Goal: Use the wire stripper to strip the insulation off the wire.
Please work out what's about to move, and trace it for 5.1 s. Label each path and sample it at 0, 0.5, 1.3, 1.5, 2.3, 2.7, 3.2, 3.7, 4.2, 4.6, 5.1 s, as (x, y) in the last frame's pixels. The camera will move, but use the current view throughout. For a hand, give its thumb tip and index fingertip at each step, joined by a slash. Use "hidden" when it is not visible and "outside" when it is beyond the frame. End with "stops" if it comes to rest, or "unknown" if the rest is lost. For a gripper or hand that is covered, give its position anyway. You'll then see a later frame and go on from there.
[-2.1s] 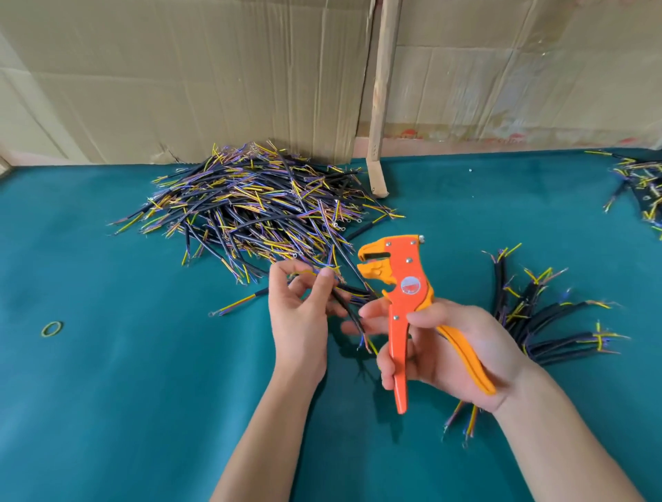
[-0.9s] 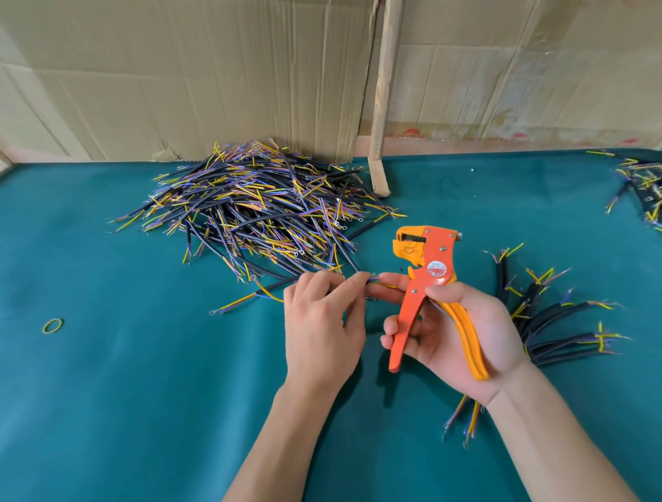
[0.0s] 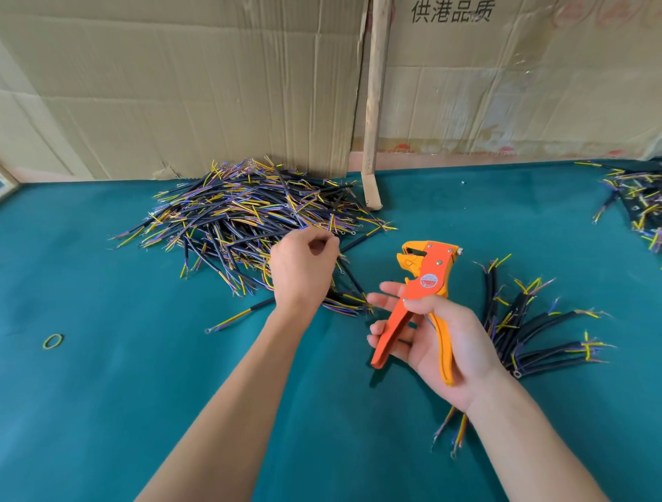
orange wire stripper: (425, 294) (431, 293) (428, 290) (424, 292) (419, 294) (413, 299) (401, 309) (397, 314) (397, 314) (399, 314) (402, 310)
short black wire with colored ends: (348, 273) (355, 257) (330, 264) (322, 276) (325, 298) (321, 318) (314, 315) stops
left hand: (333, 240)/(339, 244) (328, 227)/(330, 223) (314, 245)/(304, 242) (311, 250)/(310, 246) (336, 287)/(354, 282) (356, 284)/(350, 300) (337, 281)/(346, 276) (338, 281)/(345, 278) stops
right hand: (403, 306)/(376, 291) (407, 306)/(382, 290) (408, 308)/(372, 286) (405, 307)/(371, 291) (399, 311)/(368, 295) (391, 314)/(364, 299) (379, 335)/(357, 324) (368, 332)/(361, 333) (367, 324)/(367, 337) (368, 324)/(371, 335) (369, 315)/(381, 338)

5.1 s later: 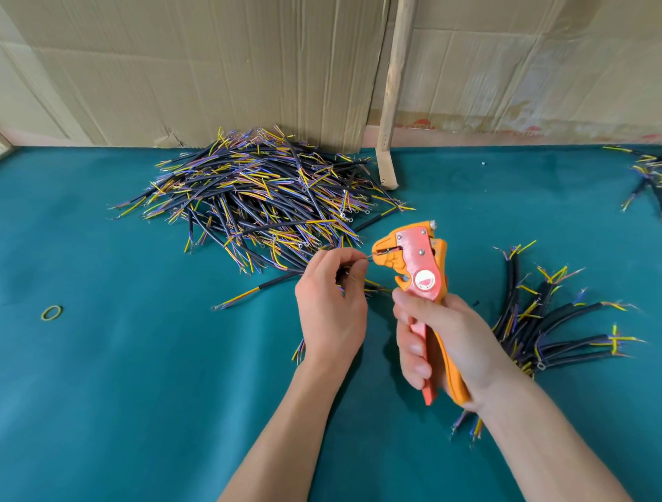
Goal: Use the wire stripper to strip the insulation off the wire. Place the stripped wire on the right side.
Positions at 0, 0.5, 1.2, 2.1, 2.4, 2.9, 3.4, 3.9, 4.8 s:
orange wire stripper: (426, 294) (424, 293) (426, 297) (427, 297) (426, 298) (431, 293) (514, 269) (476, 273) (465, 277)
short black wire with colored ends: (328, 300) (328, 298) (328, 299) (327, 299) (327, 299) (325, 300) (409, 307) (450, 358) (450, 358)
short black wire with colored ends: hidden hidden hidden hidden hidden hidden hidden (349, 234) (386, 271)
left hand: (356, 264)/(363, 262) (353, 258)/(358, 265) (348, 255)/(356, 265) (348, 254)/(355, 263) (349, 255)/(355, 264) (350, 256)/(357, 264) (421, 268)/(446, 262) (339, 231)/(353, 224) (400, 295)/(419, 290)
right hand: (389, 297)/(401, 323) (399, 317)/(378, 307) (393, 315)/(384, 322) (391, 310)/(395, 324) (392, 312)/(396, 324) (393, 298)/(413, 325) (474, 275)/(445, 268) (453, 289)/(425, 279) (436, 283)/(407, 268)

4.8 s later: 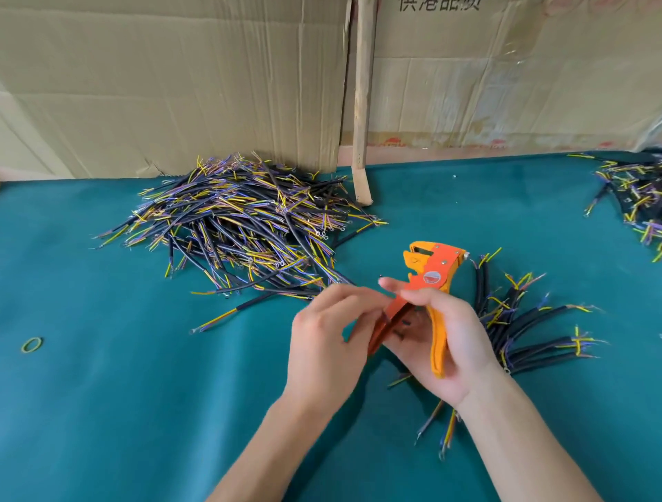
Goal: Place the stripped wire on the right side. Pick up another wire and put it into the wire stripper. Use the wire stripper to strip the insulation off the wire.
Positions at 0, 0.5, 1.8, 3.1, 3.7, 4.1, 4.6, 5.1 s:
orange wire stripper: (427, 290) (405, 296) (374, 314) (374, 327) stops
short black wire with colored ends: (354, 288) (342, 297) (307, 357) (293, 359) stops
left hand: (368, 310)/(385, 305) (321, 296)/(330, 298) (315, 294)/(309, 299) (317, 295)/(318, 294) stops
right hand: (399, 297)/(375, 284) (381, 312)/(348, 303) (354, 340)/(325, 327) (346, 335)/(329, 337) (346, 340)/(330, 339) (346, 336)/(332, 341) stops

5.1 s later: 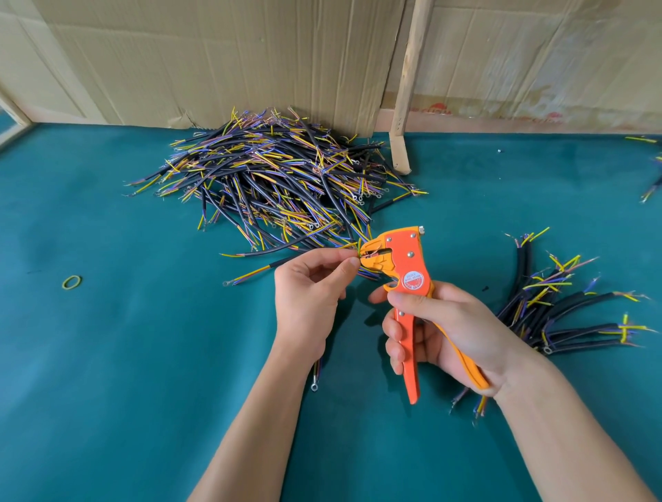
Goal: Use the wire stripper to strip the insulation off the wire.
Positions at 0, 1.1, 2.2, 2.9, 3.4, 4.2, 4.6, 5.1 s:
orange wire stripper: (415, 294) (433, 275) (468, 261) (459, 266) (435, 272) (428, 276) (427, 280) (427, 287)
short black wire with colored ends: (329, 320) (331, 317) (486, 278) stops
short black wire with colored ends: (282, 246) (282, 246) (296, 238) (323, 243) (333, 274) (334, 282) stops
left hand: (355, 259)/(356, 257) (348, 259)/(351, 254) (309, 235)/(312, 223) (339, 228)/(346, 232) (350, 246)/(356, 251) (358, 254)/(365, 255) (352, 251)/(362, 251) (344, 248)/(357, 249)
right hand: (385, 298)/(369, 305) (398, 288)/(380, 278) (445, 261)/(426, 252) (428, 281)/(414, 259) (411, 284)/(391, 260) (404, 287)/(382, 270) (402, 297)/(382, 277) (395, 312)/(379, 290)

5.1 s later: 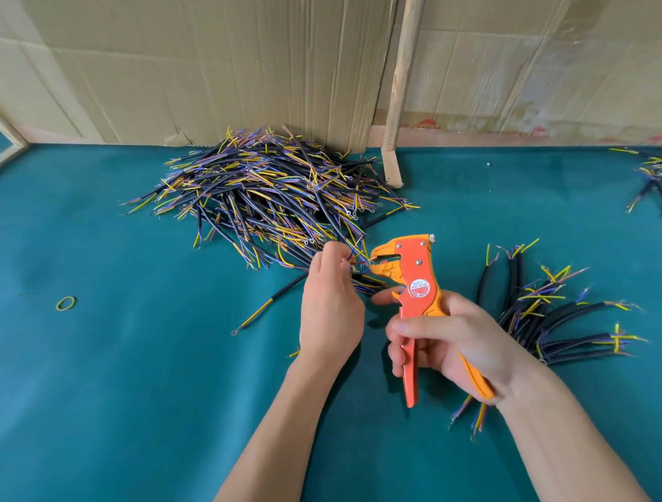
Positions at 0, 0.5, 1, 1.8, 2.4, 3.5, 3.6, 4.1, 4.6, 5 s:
right hand: (390, 328)/(374, 305) (391, 324)/(374, 309) (390, 317)/(374, 306) (387, 316)/(369, 309) (387, 314)/(371, 312) (391, 324)/(371, 306) (388, 328)/(370, 308) (383, 319)/(368, 311) stops

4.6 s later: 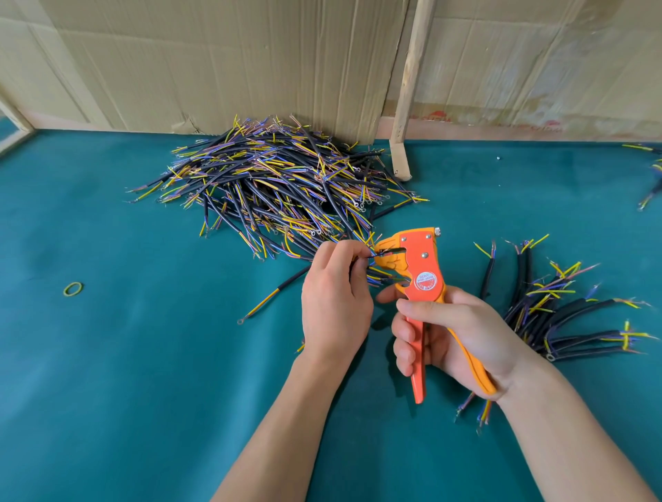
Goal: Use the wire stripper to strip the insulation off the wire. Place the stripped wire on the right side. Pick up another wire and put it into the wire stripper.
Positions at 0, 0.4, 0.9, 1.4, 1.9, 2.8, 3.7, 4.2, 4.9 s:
orange wire stripper: (427, 295) (427, 295) (429, 287) (502, 262) (441, 282) (463, 269) (405, 309) (431, 283) (417, 296)
short black wire with colored ends: (335, 294) (335, 294) (334, 294) (416, 289) (508, 327) hidden hidden hidden hidden
short black wire with colored ends: hidden hidden hidden hidden (336, 216) (351, 264) (344, 299) (344, 321) (334, 322)
left hand: (354, 260)/(363, 255) (354, 261)/(363, 256) (358, 259)/(366, 255) (418, 282)/(451, 271) (336, 227)/(350, 211) (363, 275)/(370, 257) (332, 256)/(329, 245) (345, 268)/(357, 256) (348, 269)/(360, 260)
right hand: (393, 306)/(374, 305) (392, 307)/(376, 308) (388, 298)/(371, 295) (482, 267)/(425, 246) (406, 292)/(393, 271) (439, 278)/(416, 255) (385, 337)/(361, 322) (407, 300)/(384, 284) (397, 319)/(373, 302)

